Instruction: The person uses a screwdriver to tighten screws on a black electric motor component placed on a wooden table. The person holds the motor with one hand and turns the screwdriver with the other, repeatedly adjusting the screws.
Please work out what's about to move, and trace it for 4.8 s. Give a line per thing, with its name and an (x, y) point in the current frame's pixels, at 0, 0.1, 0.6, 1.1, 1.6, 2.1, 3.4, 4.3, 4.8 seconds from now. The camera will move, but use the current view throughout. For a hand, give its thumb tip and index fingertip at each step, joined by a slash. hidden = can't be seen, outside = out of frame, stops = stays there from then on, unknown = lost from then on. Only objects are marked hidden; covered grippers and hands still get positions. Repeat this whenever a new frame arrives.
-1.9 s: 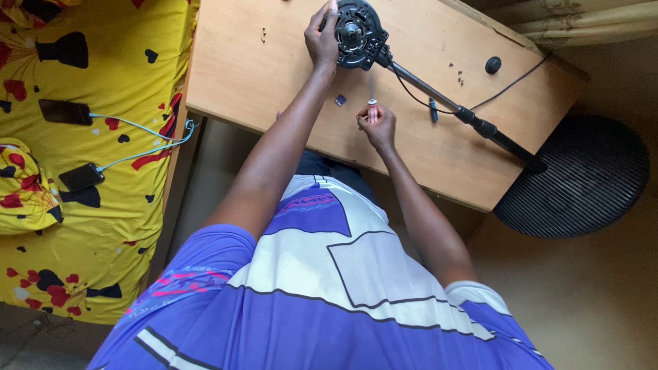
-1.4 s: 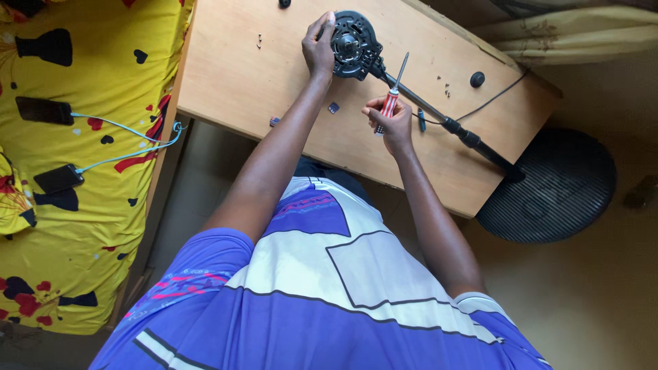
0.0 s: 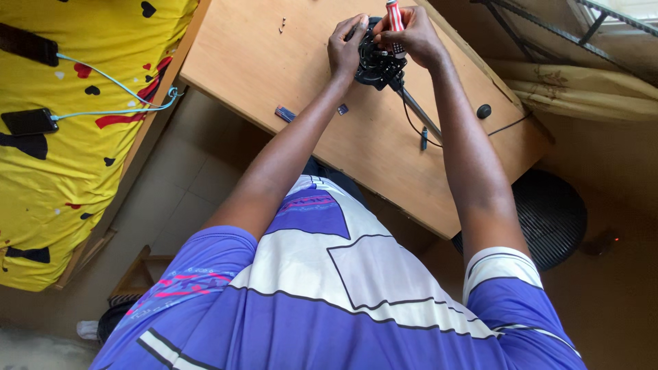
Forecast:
red and white screwdriver: (394, 13) (392, 13) (375, 23) (377, 21) (377, 24) (375, 26) (413, 38) (398, 48) (398, 49)
right hand: (377, 38)/(377, 34) (375, 37)/(376, 30) (371, 47)/(370, 37) (368, 43)/(372, 34) (369, 46)/(375, 36) (371, 46)/(375, 33) (420, 48)/(423, 31) (400, 55)/(408, 45) (397, 56)/(405, 45)

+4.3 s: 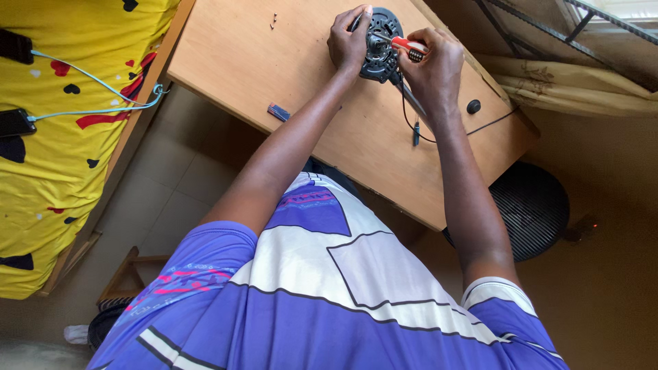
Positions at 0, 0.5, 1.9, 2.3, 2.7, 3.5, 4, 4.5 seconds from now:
red and white screwdriver: (401, 43) (400, 44) (400, 43) (402, 42) (400, 43) (428, 12) (431, 21) (387, 14)
right hand: (403, 51)/(411, 41) (400, 52)/(408, 40) (404, 47)/(410, 39) (406, 46)/(413, 38) (403, 48)/(411, 38) (436, 27)/(432, 11) (397, 32)/(402, 30) (376, 34)/(384, 29)

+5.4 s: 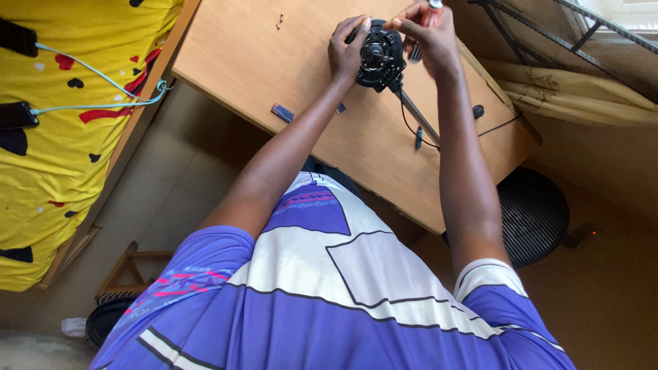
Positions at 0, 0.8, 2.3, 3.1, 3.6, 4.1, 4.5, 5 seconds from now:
red and white screwdriver: (433, 10) (420, 102) (389, 119) (391, 122) (388, 114) (391, 106) (390, 97) (390, 88)
small screw: hidden (395, 85) (361, 74) (362, 78) (365, 81) (373, 61) (373, 57) (374, 53)
left hand: (366, 24)/(365, 18) (389, 95)/(394, 84) (356, 72)/(359, 71) (357, 73)/(362, 75) (364, 75)/(367, 80) (369, 58)/(372, 61) (367, 59)/(371, 57) (368, 61)/(372, 55)
right hand: (396, 21)/(399, 21) (403, 89)/(394, 86) (386, 124)/(386, 105) (387, 127)/(388, 107) (389, 132)/(388, 109) (388, 105)/(391, 91) (386, 99)/(395, 88) (386, 91)/(393, 79)

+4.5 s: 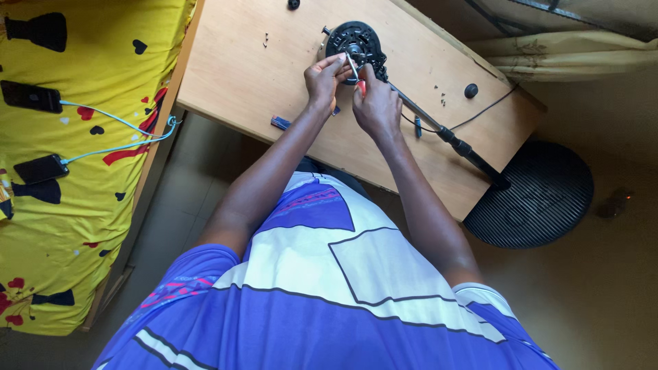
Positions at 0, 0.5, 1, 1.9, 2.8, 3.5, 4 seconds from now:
red and white screwdriver: (360, 84) (360, 76) (360, 71) (367, 62) (361, 54) stops
black fan motor on stand: (354, 51) (354, 51) (354, 52) (355, 54) (350, 62) stops
left hand: (340, 56)/(345, 54) (343, 59)/(347, 53) (345, 60)/(348, 53) (347, 61)/(350, 53) (359, 81)/(322, 29) (356, 98)/(329, 28) (355, 95)/(329, 27)
right hand: (356, 88)/(363, 75) (356, 80)/(361, 68) (357, 76)/(362, 65) (376, 70)/(369, 50) (360, 51)/(370, 44) (358, 52)/(373, 36) (361, 44)/(387, 33)

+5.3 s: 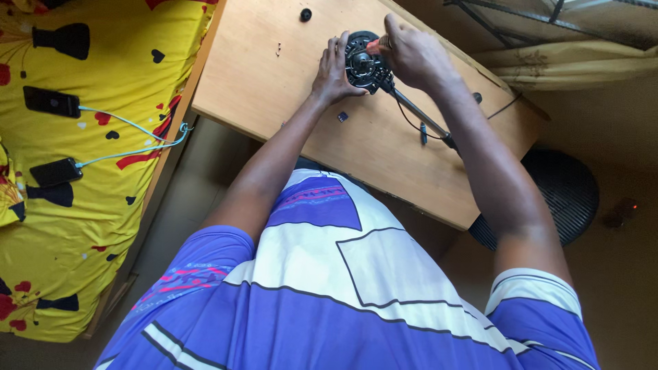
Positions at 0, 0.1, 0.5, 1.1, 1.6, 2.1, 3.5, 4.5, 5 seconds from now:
right hand: (378, 48)/(393, 31) (384, 42)/(405, 37) (373, 52)/(380, 31) (371, 47)/(383, 27) (380, 41)/(400, 26) (366, 48)/(387, 33) (365, 42)/(380, 23) (371, 49)/(395, 36) (378, 58)/(378, 40)

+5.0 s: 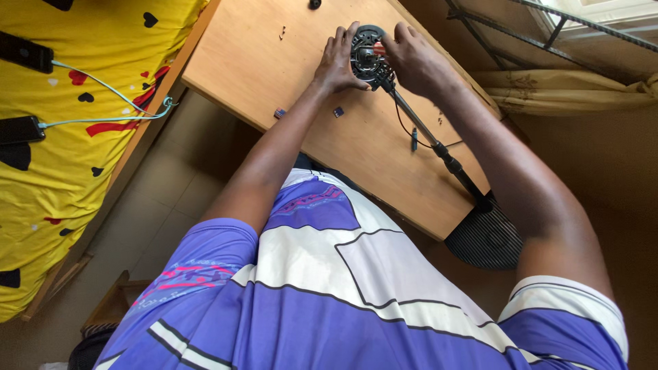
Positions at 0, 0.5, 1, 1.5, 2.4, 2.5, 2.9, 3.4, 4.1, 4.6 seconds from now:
red and white screwdriver: (379, 48) (391, 57) (450, 65) (388, 40) (375, 40) (376, 34) (363, 28) stops
black fan motor on stand: (370, 56) (369, 54) (373, 51) (355, 43) (354, 41) (353, 40) (349, 39) stops
left hand: (366, 89)/(356, 20) (369, 86)/(341, 19) (359, 68)/(339, 36) (329, 29)/(334, 31) (318, 39)/(320, 34) (322, 42)/(322, 42) (320, 38)/(335, 37) (321, 45)/(332, 48) (323, 46)/(336, 50) (325, 14)/(346, 28)
right hand: (385, 59)/(387, 42) (400, 47)/(410, 59) (445, 87)/(437, 80) (352, 71)/(390, 29) (347, 72)/(372, 27) (345, 68)/(372, 28) (331, 68)/(362, 23) stops

